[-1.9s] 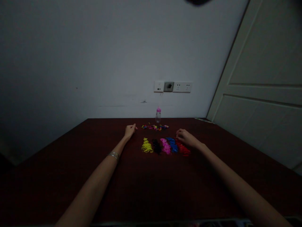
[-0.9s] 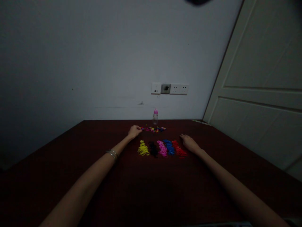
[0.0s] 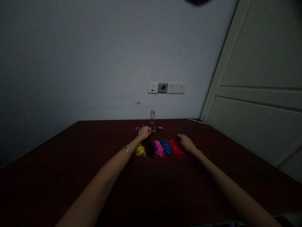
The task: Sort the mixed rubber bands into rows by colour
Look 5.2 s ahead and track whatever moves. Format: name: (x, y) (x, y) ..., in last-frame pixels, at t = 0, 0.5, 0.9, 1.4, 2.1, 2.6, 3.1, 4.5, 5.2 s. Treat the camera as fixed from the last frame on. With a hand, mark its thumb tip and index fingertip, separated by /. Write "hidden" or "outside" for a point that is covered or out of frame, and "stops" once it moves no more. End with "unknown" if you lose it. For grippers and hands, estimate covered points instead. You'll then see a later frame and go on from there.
pink rubber band: hidden (151, 131) (151, 131) (154, 135) (156, 140) (156, 140) hidden hidden hidden
left hand: (149, 132)/(150, 133) (150, 133)/(150, 133) (150, 133)/(150, 133) (151, 136)/(152, 137) (148, 134)/(147, 136) (136, 128)/(137, 131) stops

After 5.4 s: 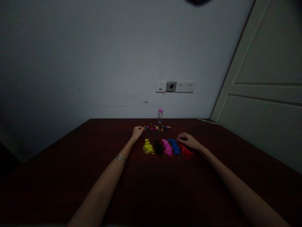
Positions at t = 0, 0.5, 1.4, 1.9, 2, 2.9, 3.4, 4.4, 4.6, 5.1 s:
black rubber band: hidden hidden hidden (151, 128) (152, 129) (160, 134) hidden hidden hidden hidden
left hand: (144, 128)/(145, 131) (144, 127)/(145, 131) (151, 129)/(151, 128) (151, 128)/(151, 128) (152, 128)/(152, 129) (161, 133)/(158, 136) (147, 124)/(148, 130) stops
right hand: (178, 140)/(177, 140) (180, 140)/(179, 141) (184, 136)/(182, 138) (184, 136)/(182, 138) (184, 137)/(182, 137) (184, 137)/(182, 138) (185, 136)/(182, 138) (175, 130)/(173, 127) (171, 130)/(170, 127) (169, 128)/(171, 129)

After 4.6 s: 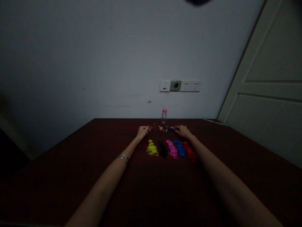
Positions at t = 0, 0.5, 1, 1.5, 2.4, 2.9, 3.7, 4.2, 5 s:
pink rubber band: (173, 128) (175, 128) (175, 126) (175, 131) (174, 133) (169, 127) (166, 128) (169, 135) (167, 141)
left hand: (149, 126)/(150, 131) (149, 126)/(150, 132) (149, 126)/(150, 131) (149, 126)/(151, 132) (149, 126)/(150, 132) (155, 126)/(155, 129) (163, 130)/(162, 132) (156, 131)/(156, 133) (155, 132)/(155, 132)
right hand: (175, 130)/(173, 127) (173, 128)/(175, 129) (175, 126)/(175, 128) (176, 131)/(176, 132) (175, 133)/(176, 134) (170, 128)/(170, 129) (166, 129)/(166, 130) (170, 136)/(170, 137) (180, 132)/(178, 133)

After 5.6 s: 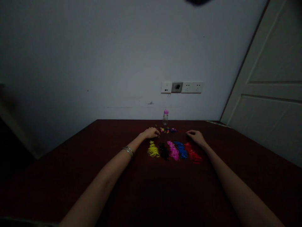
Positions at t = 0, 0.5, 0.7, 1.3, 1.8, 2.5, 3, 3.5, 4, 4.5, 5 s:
yellow rubber band: (159, 136) (158, 135) (155, 135) (149, 132) hidden hidden hidden hidden hidden hidden hidden
blue rubber band: hidden hidden hidden hidden hidden hidden (175, 129) (177, 129) (177, 126) (176, 139) (176, 142)
left hand: (156, 137)/(160, 136) (156, 135)/(157, 136) (152, 135)/(153, 136) (150, 134)/(147, 136) (142, 125)/(143, 131) (143, 127)/(144, 132) stops
right hand: (188, 133)/(186, 134) (187, 134)/(186, 134) (187, 134)/(186, 134) (187, 134)/(185, 134) (187, 134)/(185, 134) (178, 131)/(175, 129) (177, 131)/(175, 130) (179, 129)/(177, 128) (179, 126)/(177, 122) (180, 138)/(174, 136) (182, 141)/(176, 138)

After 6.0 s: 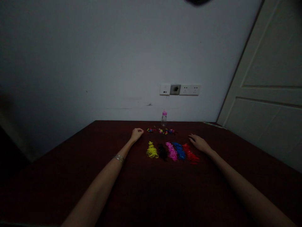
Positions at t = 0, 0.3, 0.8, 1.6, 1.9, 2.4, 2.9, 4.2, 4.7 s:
left hand: (143, 131)/(144, 133) (145, 132)/(146, 132) (148, 132)/(149, 132) (149, 130)/(150, 130) (149, 130)/(149, 130) (148, 130)/(148, 131) (151, 132)/(152, 133) (152, 132)/(153, 134) (149, 130)/(151, 131)
right hand: (190, 139)/(188, 136) (190, 139)/(188, 136) (190, 139)/(188, 136) (190, 139)/(188, 136) (190, 139)/(188, 136) (190, 138)/(188, 135) (161, 131)/(158, 128) (157, 136)/(154, 131) (162, 133)/(158, 128)

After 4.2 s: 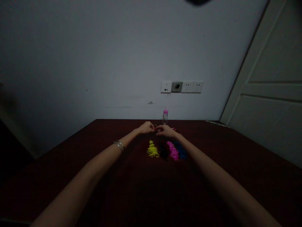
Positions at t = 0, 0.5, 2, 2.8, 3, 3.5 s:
yellow rubber band: (155, 129) (152, 127) (136, 127) stops
left hand: (153, 131)/(154, 132) (150, 129)/(151, 130) (135, 128)/(137, 128) stops
right hand: (158, 135)/(155, 130) (163, 131)/(159, 127) (194, 135)/(191, 132) (181, 131)/(179, 128) stops

